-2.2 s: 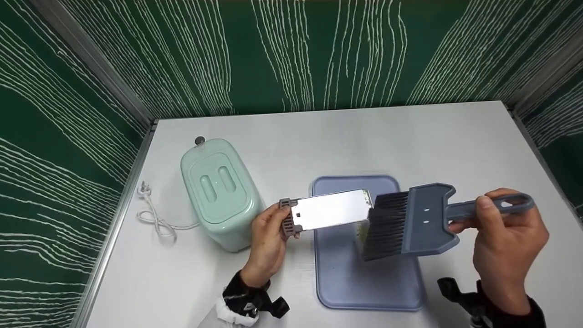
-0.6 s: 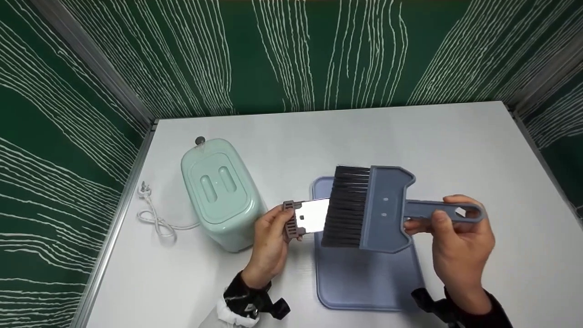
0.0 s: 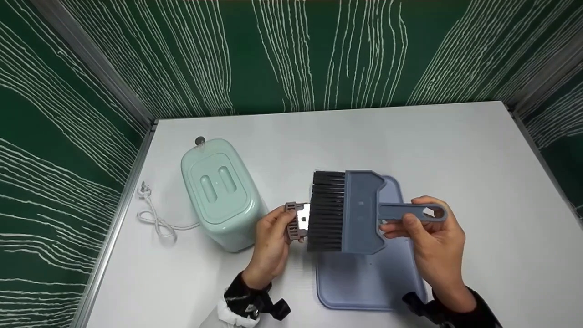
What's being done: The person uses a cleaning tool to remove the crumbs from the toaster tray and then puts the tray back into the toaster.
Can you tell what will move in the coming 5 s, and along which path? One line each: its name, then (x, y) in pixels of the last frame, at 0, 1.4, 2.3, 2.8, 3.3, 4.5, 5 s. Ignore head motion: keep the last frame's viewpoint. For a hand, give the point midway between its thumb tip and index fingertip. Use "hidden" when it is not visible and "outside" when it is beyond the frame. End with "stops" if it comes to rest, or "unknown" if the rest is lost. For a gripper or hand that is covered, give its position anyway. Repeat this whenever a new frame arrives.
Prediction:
silver metal crumb tray with gray handle: (304, 220) (329, 214) (327, 212) (327, 211) (327, 210) (307, 217) (301, 222)
blue-gray hand brush with black bristles: (363, 212) (411, 204) (425, 209) (425, 214) (430, 219) (370, 212) (359, 216)
right hand: (419, 207) (473, 195) (487, 195) (487, 195) (493, 200) (430, 207) (414, 209)

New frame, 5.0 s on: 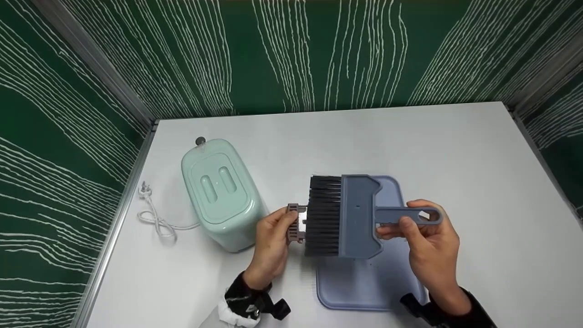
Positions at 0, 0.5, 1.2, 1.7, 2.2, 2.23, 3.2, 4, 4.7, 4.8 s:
silver metal crumb tray with gray handle: (302, 222) (307, 221) (321, 218) (328, 216) (327, 215) stops
blue-gray hand brush with black bristles: (359, 216) (365, 218) (385, 211) (402, 210) (418, 209) (419, 209) (424, 214) (427, 223) (432, 225) (423, 221)
right hand: (414, 210) (420, 208) (444, 201) (464, 197) (482, 194) (482, 194) (484, 194) (488, 201) (502, 209) (495, 208)

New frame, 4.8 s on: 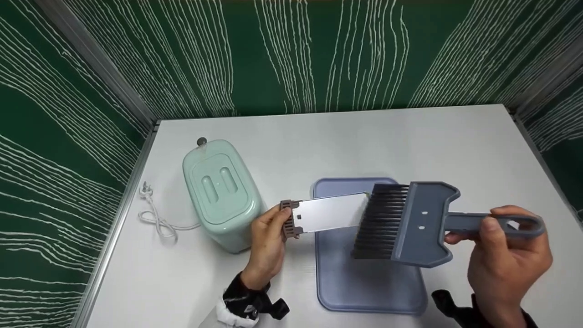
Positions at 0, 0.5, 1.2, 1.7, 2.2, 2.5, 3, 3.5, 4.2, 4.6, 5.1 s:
silver metal crumb tray with gray handle: (328, 213) (308, 219) (310, 220) (322, 219) (328, 219) (328, 218) stops
blue-gray hand brush with black bristles: (424, 223) (370, 208) (372, 210) (388, 207) (407, 205) (418, 206) (426, 208) (424, 215) (426, 222) stops
right hand: (496, 212) (432, 207) (427, 205) (447, 199) (468, 196) (481, 195) (489, 195) (483, 198) (484, 201) stops

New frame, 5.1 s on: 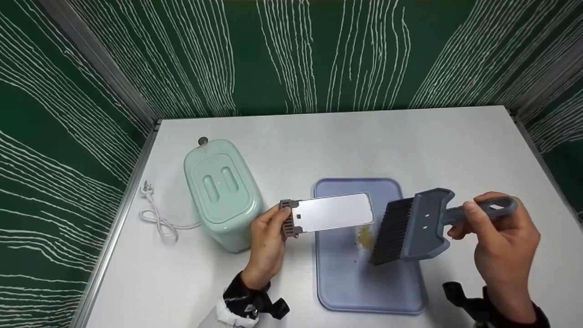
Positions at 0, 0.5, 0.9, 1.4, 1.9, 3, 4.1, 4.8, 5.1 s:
silver metal crumb tray with gray handle: (329, 213) (329, 214) (322, 217) (304, 222) (312, 222) (328, 217) (326, 215) stops
blue-gray hand brush with black bristles: (426, 224) (438, 216) (395, 203) (364, 213) (373, 215) (420, 207) (419, 220) (419, 228) (417, 232)
right hand: (482, 202) (509, 202) (463, 200) (424, 207) (430, 207) (481, 197) (475, 197) (475, 203) (467, 205)

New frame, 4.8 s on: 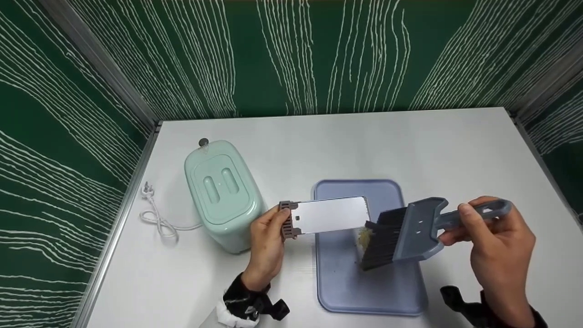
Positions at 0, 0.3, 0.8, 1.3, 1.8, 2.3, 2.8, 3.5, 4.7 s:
blue-gray hand brush with black bristles: (419, 230) (417, 234) (411, 228) (421, 218) (432, 207) (459, 194) (474, 201) (479, 222) (476, 229)
right hand: (474, 206) (467, 207) (460, 207) (472, 209) (489, 212) (504, 215) (499, 224) (498, 246) (492, 264)

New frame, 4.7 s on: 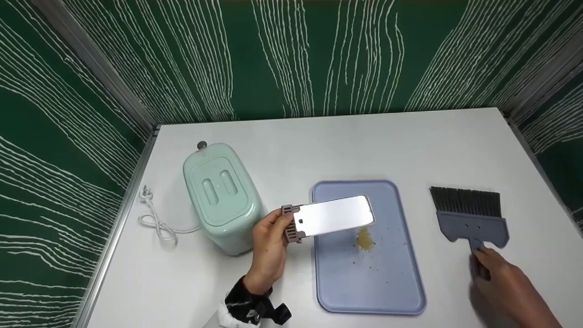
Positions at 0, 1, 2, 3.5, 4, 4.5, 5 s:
silver metal crumb tray with gray handle: (330, 217) (335, 204) (331, 207) (322, 229) (309, 248) (299, 263) (291, 274)
left hand: (305, 211) (317, 221) (338, 233) (210, 187) (203, 189) (212, 194) (214, 194)
right hand: (488, 261) (401, 230) (355, 238) (350, 255) (339, 270) (329, 280) (321, 291)

